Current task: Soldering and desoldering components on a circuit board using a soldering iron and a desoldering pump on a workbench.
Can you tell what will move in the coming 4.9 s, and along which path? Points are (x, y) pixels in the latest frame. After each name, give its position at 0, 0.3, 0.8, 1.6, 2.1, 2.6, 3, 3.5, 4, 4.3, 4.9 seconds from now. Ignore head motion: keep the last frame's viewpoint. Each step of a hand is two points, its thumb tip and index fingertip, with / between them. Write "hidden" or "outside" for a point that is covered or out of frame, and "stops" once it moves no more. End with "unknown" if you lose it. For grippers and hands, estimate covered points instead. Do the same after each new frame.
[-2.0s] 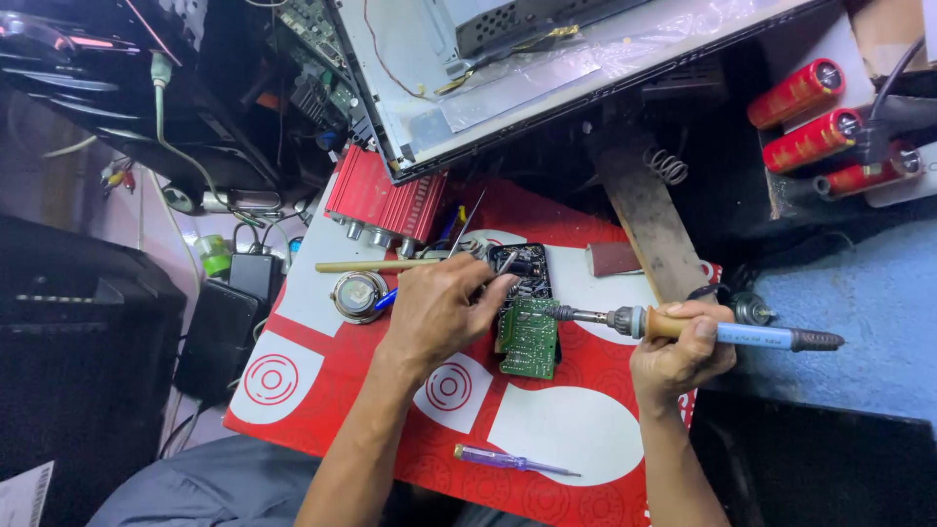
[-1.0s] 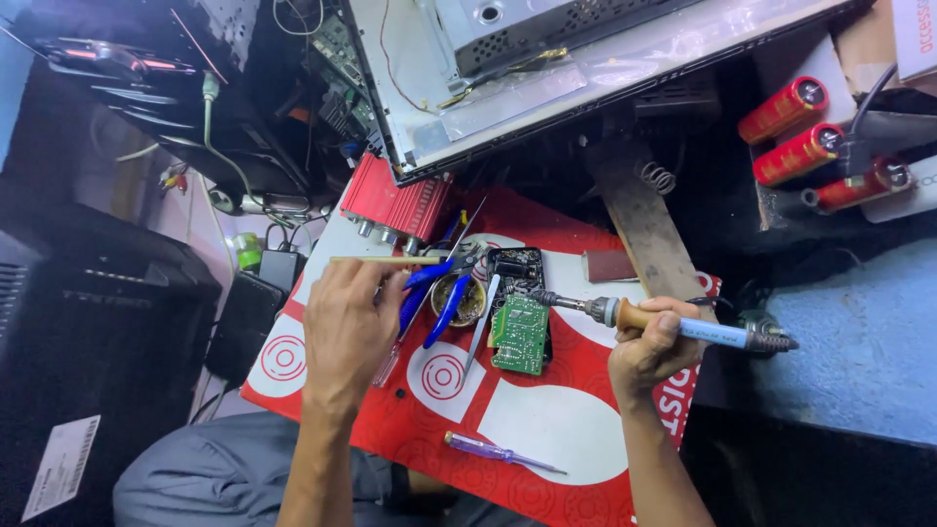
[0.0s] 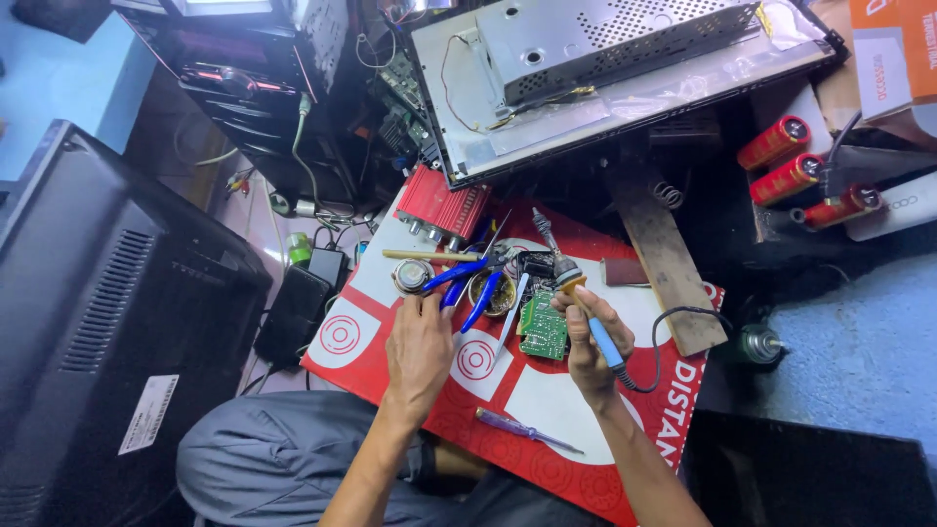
soldering iron with blue handle: (581, 300) (584, 298) (576, 300) (579, 298) (582, 297) (582, 297) (589, 295) (613, 298) (625, 301) (635, 303) (641, 305)
blue and yellow desoldering pump: (452, 293) (445, 300) (441, 294) (388, 323) (377, 332) (360, 340) (393, 301) (457, 186) (449, 187) (458, 199) (460, 209)
wooden-handled brush stick: (429, 255) (429, 255) (422, 261) (412, 263) (401, 257) stops
left hand: (450, 310)/(438, 306) (441, 319)/(428, 315) (423, 324)/(417, 293) (349, 349)/(362, 328) (387, 337)/(348, 319) (339, 369)/(323, 356) (399, 332)/(379, 295) (493, 205)/(481, 177) (456, 186)/(464, 168) (406, 190)/(478, 206) (461, 206)/(479, 212)
right hand: (573, 306)/(575, 286) (573, 303)/(575, 284) (569, 308)/(568, 291) (573, 312)/(574, 291) (577, 311)/(578, 290) (577, 312)/(577, 291) (583, 311)/(583, 290) (611, 307)/(608, 287) (636, 313)/(634, 304) (654, 308)/(647, 299) (659, 306)/(651, 299)

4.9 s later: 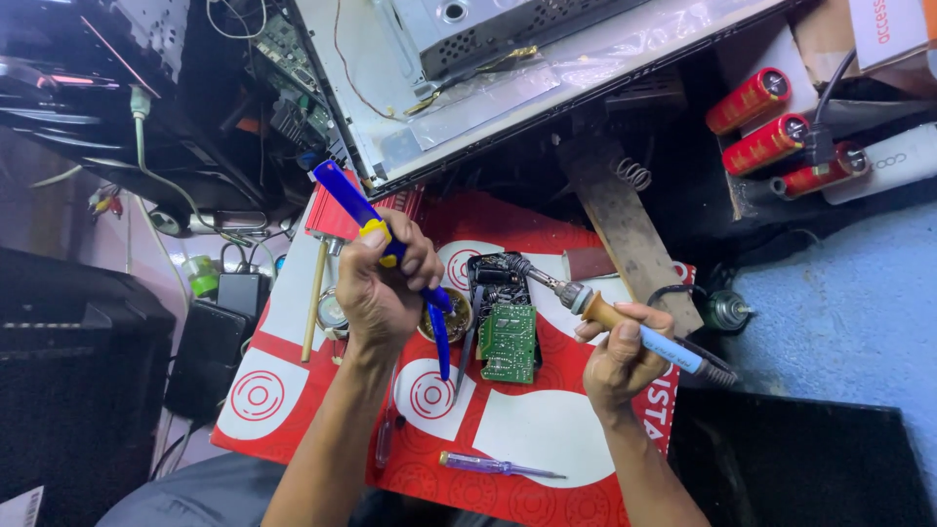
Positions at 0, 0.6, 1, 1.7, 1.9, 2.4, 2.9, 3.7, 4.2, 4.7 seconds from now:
soldering iron with blue handle: (612, 319) (640, 333) (645, 332) (636, 331) (634, 326) (632, 327) (626, 329) (614, 357) (614, 366) (614, 368)
blue and yellow desoldering pump: (379, 236) (429, 235) (436, 239) (418, 250) (421, 252) (472, 276) (476, 280) (476, 275) (484, 279) (472, 269)
left hand: (378, 236)/(405, 238) (456, 232)/(449, 226) (466, 240)/(457, 231) (410, 239)/(443, 269) (442, 261)/(449, 266) (504, 302)/(501, 304) (509, 303)/(503, 310) (506, 307)/(493, 307) (510, 311)/(503, 307) (487, 294)/(481, 282)
right hand: (633, 321)/(621, 309) (675, 321)/(647, 324) (685, 324)/(653, 323) (669, 319)/(640, 318) (667, 316)/(636, 317) (655, 314)/(629, 317) (649, 315)/(623, 316) (609, 357)/(613, 351) (615, 365)/(618, 354) (614, 366)/(616, 357)

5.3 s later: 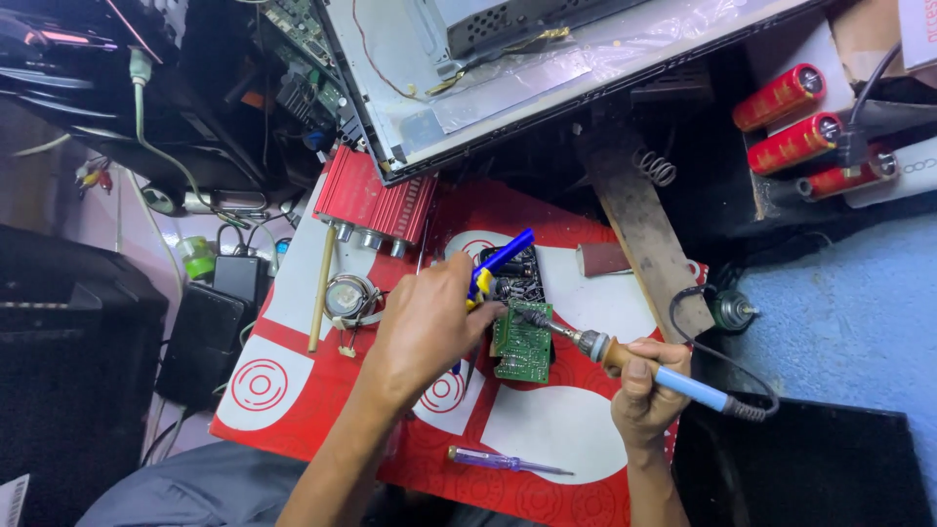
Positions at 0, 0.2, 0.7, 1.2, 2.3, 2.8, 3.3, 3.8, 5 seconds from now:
soldering iron with blue handle: (631, 362) (633, 344) (637, 331) (637, 336) (658, 334) (647, 338) stops
blue and yellow desoldering pump: (485, 277) (491, 296) (514, 272) (516, 280) (537, 408) (526, 403) (524, 401) (524, 400) (519, 392)
left hand: (500, 308)/(461, 284) (497, 328)/(471, 309) (505, 292)/(496, 282) (511, 303)/(498, 296) (514, 432)/(553, 399) (508, 435)/(516, 402) (500, 429)/(519, 403) (504, 424)/(518, 399) (497, 426)/(533, 392)
right hand: (638, 361)/(634, 352) (646, 334)/(632, 334) (644, 315)/(637, 318) (655, 325)/(646, 326) (677, 324)/(661, 327) (664, 329)/(651, 330) (658, 326)/(644, 331) (654, 329)/(645, 335) (655, 323)/(643, 328)

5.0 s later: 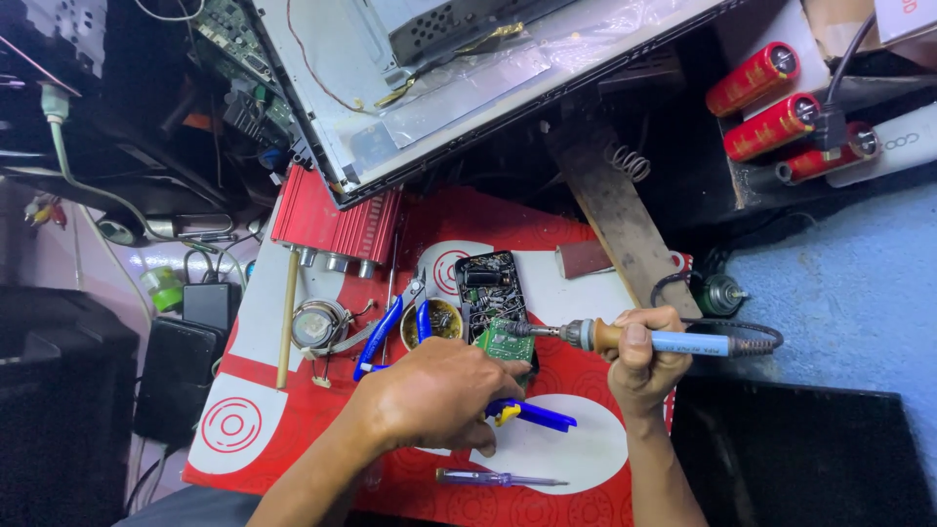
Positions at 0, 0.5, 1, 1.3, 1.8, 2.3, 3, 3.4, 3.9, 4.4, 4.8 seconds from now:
soldering iron with blue handle: (624, 338) (625, 337) (623, 335) (624, 337) (624, 335) (622, 336) (615, 337) (628, 340) (610, 321) (628, 321) (635, 313)
blue and yellow desoldering pump: (502, 408) (501, 408) (502, 409) (488, 365) (387, 322) (404, 306) (406, 308) (406, 311) (411, 293) (496, 320) (494, 309)
left hand: (481, 447)/(517, 406) (482, 448)/(511, 410) (481, 449)/(513, 408) (494, 416)/(485, 376) (431, 306)/(413, 298) (437, 297)/(423, 290) (436, 293)/(427, 291) (436, 294)/(424, 290) (466, 290)/(448, 273) (503, 347)/(490, 332) (509, 341)/(491, 340)
right hand: (636, 326)/(626, 329) (639, 322)/(629, 330) (642, 319)/(628, 327) (642, 315)/(624, 327) (638, 315)/(621, 325) (638, 316)/(619, 324) (630, 318)/(612, 326) (645, 322)/(626, 328) (599, 337)/(613, 303) (601, 331)/(609, 309) (619, 331)/(616, 316)

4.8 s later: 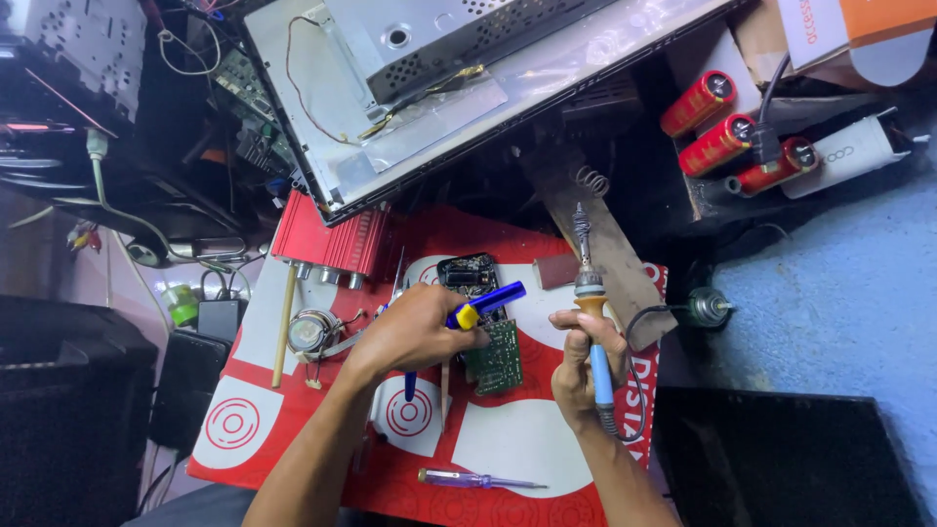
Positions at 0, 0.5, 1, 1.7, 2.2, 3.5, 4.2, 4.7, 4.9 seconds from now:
soldering iron with blue handle: (593, 315) (563, 305) (550, 305) (614, 308) (643, 306) (554, 320) (524, 313) (532, 316) (533, 313)
blue and yellow desoldering pump: (467, 313) (443, 280) (440, 275) (474, 313) (480, 335) (441, 278) stops
small green circuit board: (493, 356) (488, 307) (496, 302) (559, 293) (590, 287) (495, 318) (484, 322) (488, 321) (493, 319)
left hand: (479, 342)/(465, 342) (466, 297)/(449, 309) (465, 293)/(448, 311) (475, 332)/(474, 314) (479, 350)/(486, 332) (444, 291)/(452, 268) stops
right hand: (577, 331)/(577, 318) (528, 327)/(549, 312) (476, 342)/(533, 310) (531, 321)/(595, 314) (564, 309)/(639, 303) (476, 350)/(536, 334) (461, 352)/(512, 326) (464, 346)/(515, 326) (469, 344)/(519, 319)

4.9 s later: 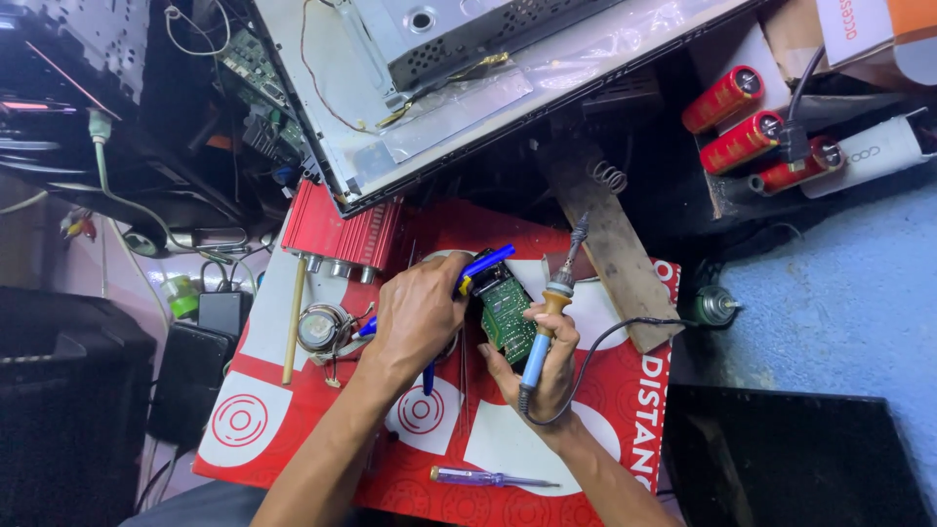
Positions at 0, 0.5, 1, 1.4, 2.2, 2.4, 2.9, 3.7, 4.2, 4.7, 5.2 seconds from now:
soldering iron with blue handle: (552, 313) (548, 309) (550, 310) (549, 314) (547, 317) (547, 315) (572, 333) (608, 334) (627, 342) (624, 337) (614, 334)
blue and yellow desoldering pump: (463, 278) (464, 283) (462, 281) (461, 283) (464, 288) (466, 292) (436, 271) (373, 244) (409, 252) (572, 414) (577, 418)
small green circuit board: (509, 319) (509, 314) (510, 313) (508, 318) (505, 329) (502, 334) stops
black phone-shaped parts tray: (505, 309) (505, 305) (505, 305) (505, 308) (501, 316) (502, 321) (506, 330) stops
left hand: (465, 291)/(468, 270) (468, 292)/(468, 274) (472, 291)/(469, 270) (471, 297)/(471, 274) (473, 303)/(478, 276) (473, 307)/(480, 279) (479, 272)/(454, 273) (365, 237)/(402, 236) (449, 257)/(439, 250) (586, 423)/(566, 406) (592, 420)/(569, 411)
right hand: (485, 344)/(537, 320) (490, 344)/(536, 320) (494, 340)/(536, 320) (486, 345)/(534, 322) (499, 353)/(534, 328) (494, 353)/(534, 324) (562, 359)/(564, 346) (626, 347)/(618, 329) (662, 345)/(640, 329) (655, 339)/(624, 331) (643, 333)/(612, 326)

